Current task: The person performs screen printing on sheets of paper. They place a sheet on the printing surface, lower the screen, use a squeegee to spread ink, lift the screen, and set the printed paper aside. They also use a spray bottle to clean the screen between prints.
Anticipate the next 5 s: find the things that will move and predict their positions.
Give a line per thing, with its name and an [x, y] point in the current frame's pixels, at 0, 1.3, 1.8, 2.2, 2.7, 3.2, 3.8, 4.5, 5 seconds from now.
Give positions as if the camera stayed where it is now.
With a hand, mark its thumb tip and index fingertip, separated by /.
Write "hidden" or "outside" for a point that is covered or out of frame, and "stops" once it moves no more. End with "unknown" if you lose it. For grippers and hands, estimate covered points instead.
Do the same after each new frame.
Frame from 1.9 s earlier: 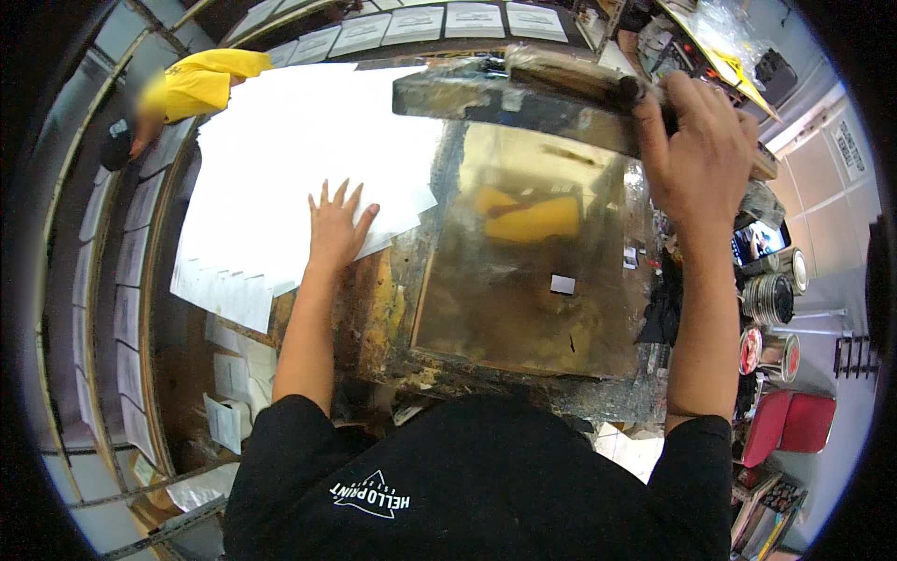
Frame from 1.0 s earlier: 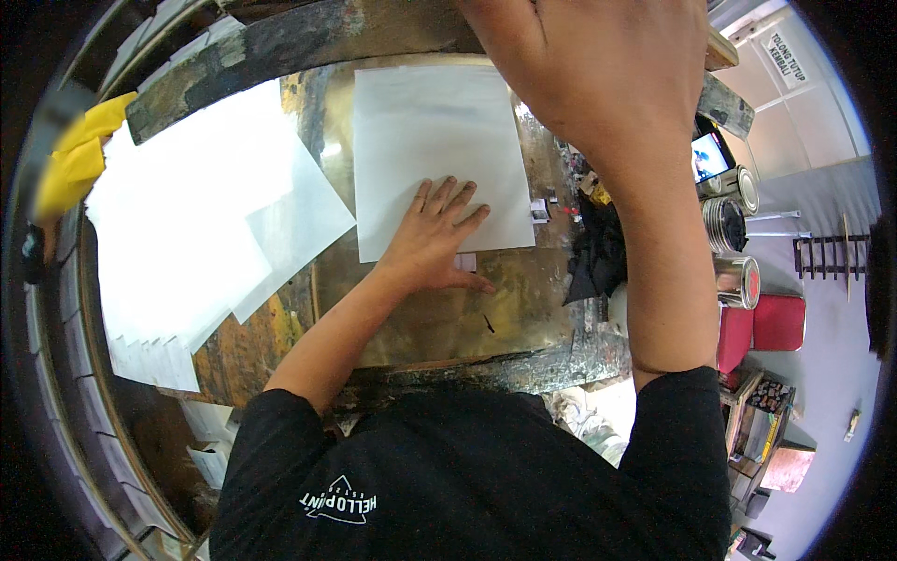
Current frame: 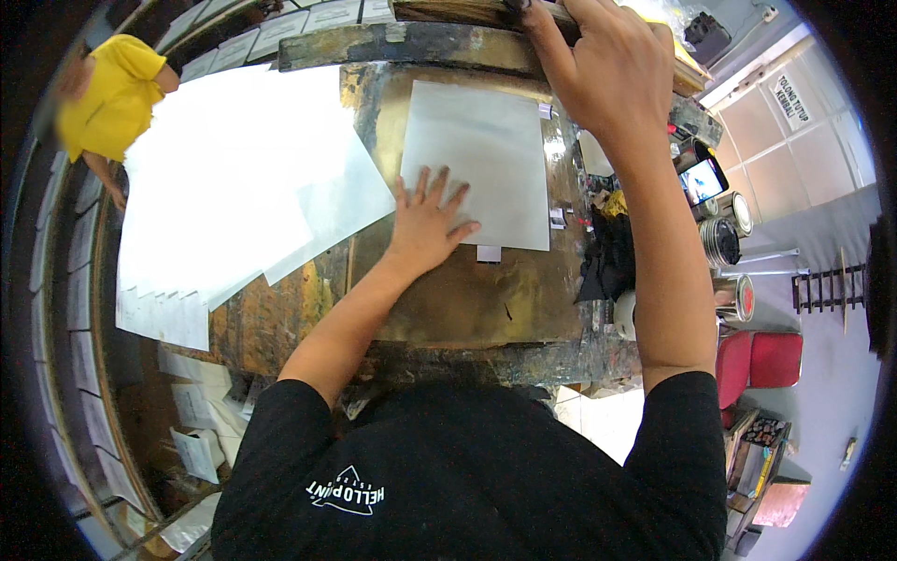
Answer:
wooden screen printing frame: [469, 49] [472, 164] [468, 166] [461, 162] [462, 160] [465, 160] stops
wooden squeegee: [561, 21] [481, 203] [479, 86] [471, 55] [468, 59] [486, 53] [484, 56] [483, 61] [484, 64]
left hand: [467, 218]/[454, 179] [395, 293]/[350, 237] [395, 302]/[345, 241] [393, 306]/[329, 249] [395, 306]/[331, 251] [392, 309]/[325, 252] [391, 307]/[330, 251] [392, 303]/[331, 247] [396, 300]/[329, 240]
right hand: [528, 10]/[573, 36] [496, 206]/[485, 193] [482, 96]/[478, 73] [474, 59]/[469, 40] [473, 65]/[466, 42] [491, 52]/[484, 43] [488, 69]/[481, 46] stops

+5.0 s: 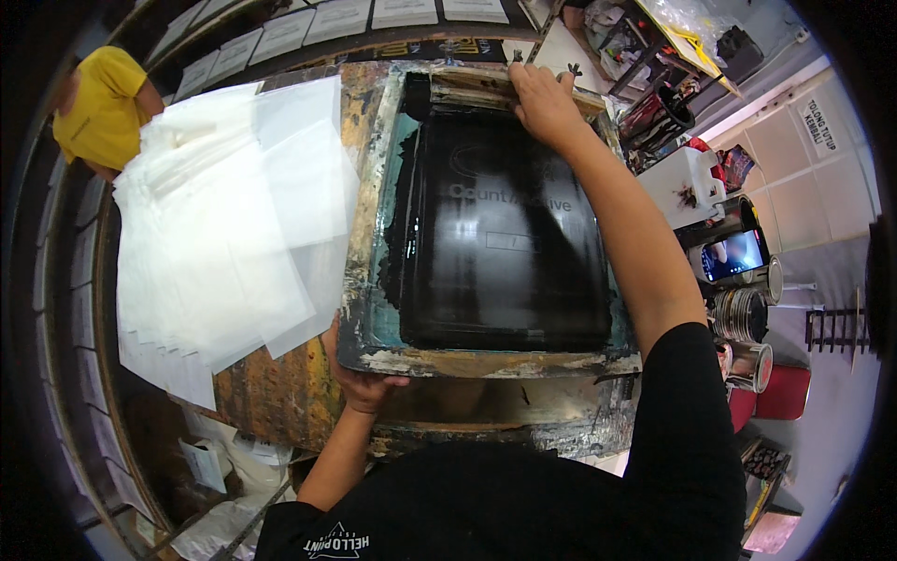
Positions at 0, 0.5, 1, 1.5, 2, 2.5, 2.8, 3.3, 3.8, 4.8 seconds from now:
wooden screen printing frame: [493, 217] [493, 229] [517, 246] [550, 126] [573, 129] [489, 166] [561, 156] [691, 213] [587, 128] [498, 228]
wooden squeegee: [516, 93] [519, 146] [550, 303] [668, 80] [656, 94] [645, 109] [681, 104] hidden hidden [510, 318]
white paper sheet: hidden hidden [462, 363] [496, 222] [454, 207] [117, 184] stops
white paper sheet: hidden hidden hidden [341, 265] [341, 265] [341, 265] [387, 228] [503, 231] [507, 237] hidden
left hand: [409, 393]/[334, 312] [409, 375]/[339, 302] [393, 325]/[318, 266] [427, 126]/[417, 119] [340, 142]/[331, 147] [220, 290]/[197, 282] [464, 333]/[450, 250] [542, 374]/[559, 293] [519, 327]/[508, 256] [408, 358]/[355, 298]
right hand: [520, 104]/[514, 72] [527, 157]/[519, 129] [524, 316]/[559, 291] outside/[668, 91] outside/[673, 99] [614, 101]/[670, 101] [595, 22]/[671, 120] [723, 65]/[715, 172] outside/[659, 89] [523, 324]/[515, 303]

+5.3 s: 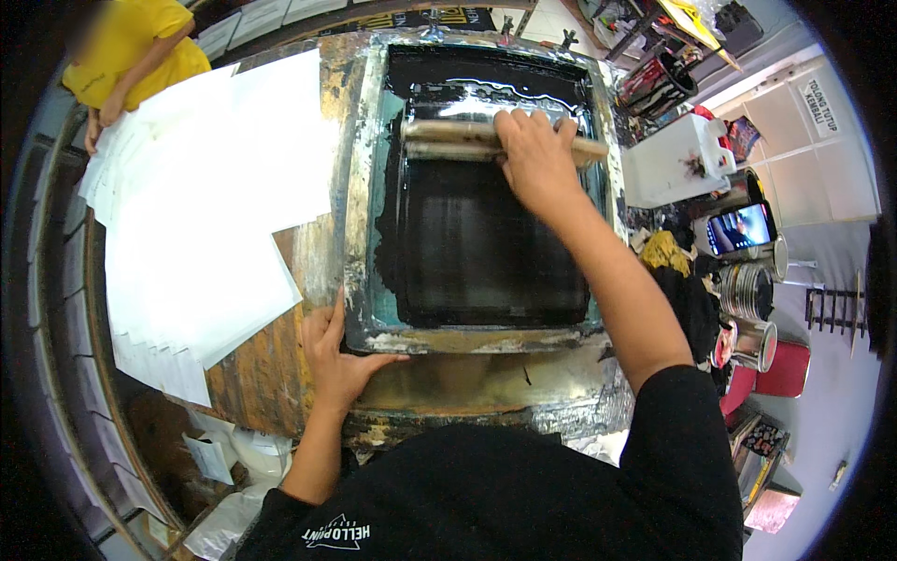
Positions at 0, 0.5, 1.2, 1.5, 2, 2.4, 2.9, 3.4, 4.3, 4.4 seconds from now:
wooden screen printing frame: [484, 196] [490, 197] [562, 177] [618, 66] [591, 69] [470, 119] [467, 79] [564, 58] [658, 126] [657, 125]
wooden squeegee: [502, 142] [505, 110] [667, 108] [679, 66] outside [637, 69] [652, 30] [703, 17] hidden hidden
white paper sheet: hidden hidden [523, 318] [495, 203] [499, 199] [311, 250] [178, 292] stops
white paper sheet: hidden hidden hidden hidden hidden hidden [271, 155] [330, 153] [495, 200] [497, 200]
left hand: [398, 358]/[342, 294] [401, 354]/[331, 287] [317, 131]/[297, 107] [409, 88]/[401, 73] [416, 87]/[405, 81] [204, 239]/[211, 244] [293, 194]/[280, 160] [395, 193]/[382, 167] [577, 344]/[568, 254] [578, 345]/[571, 255]
right hand: [512, 150]/[502, 122] [514, 132]/[509, 90] [627, 69]/[689, 101] outside/[706, 55] outside/[709, 37] [632, 71]/[689, 50] [640, 30]/[693, 21] outside/[694, 8] outside/[720, 79] outside/[726, 81]

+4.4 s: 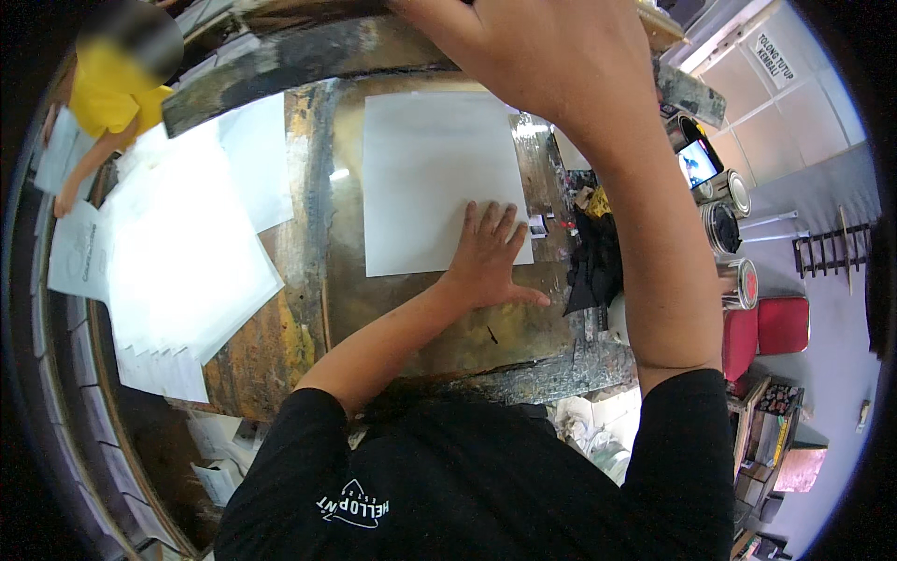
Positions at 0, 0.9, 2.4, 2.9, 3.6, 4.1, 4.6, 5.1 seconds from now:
wooden screen printing frame: [435, 45] [430, 176] [435, 185] [440, 180] [401, 49] [357, 87] [363, 87] [399, 66]
wooden squeegee: hidden [449, 122] [451, 239] [462, 254] [454, 148] [442, 19] [448, 14] [460, 4]
white paper sheet: [444, 182] hidden hidden hidden [444, 185] [338, 205] [192, 274] [192, 274]
white paper sheet: [258, 161] [258, 161] [258, 161] [258, 161] [258, 161] [258, 161] [258, 161] [357, 171]
left hand: [541, 303]/[520, 223] [375, 324]/[311, 262] [374, 321]/[320, 268] [358, 291]/[300, 241] [381, 108]/[373, 99] [229, 192]/[229, 198] [272, 205]/[259, 177] [436, 229]/[416, 187]
right hand: outside/[489, 3] [459, 131]/[448, 112] [456, 241]/[448, 232] [434, 283]/[455, 249] outside [404, 12]/[475, 6] [430, 32]/[489, 6] [406, 5]/[488, 17]

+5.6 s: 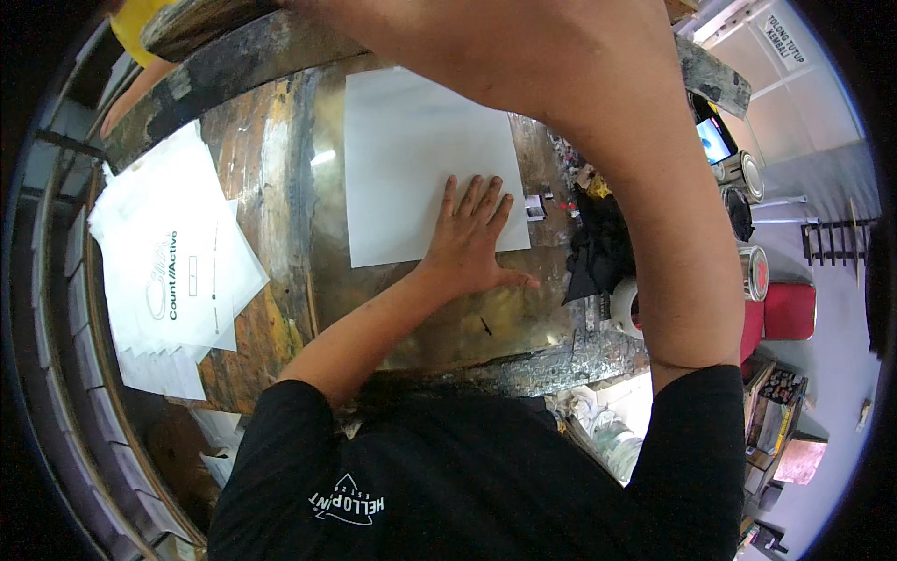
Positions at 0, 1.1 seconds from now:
wooden screen printing frame: [406, 28] [436, 160]
left hand: [533, 286]/[505, 193] [367, 311]/[309, 259]
right hand: outside/[458, 2] [464, 207]/[446, 195]

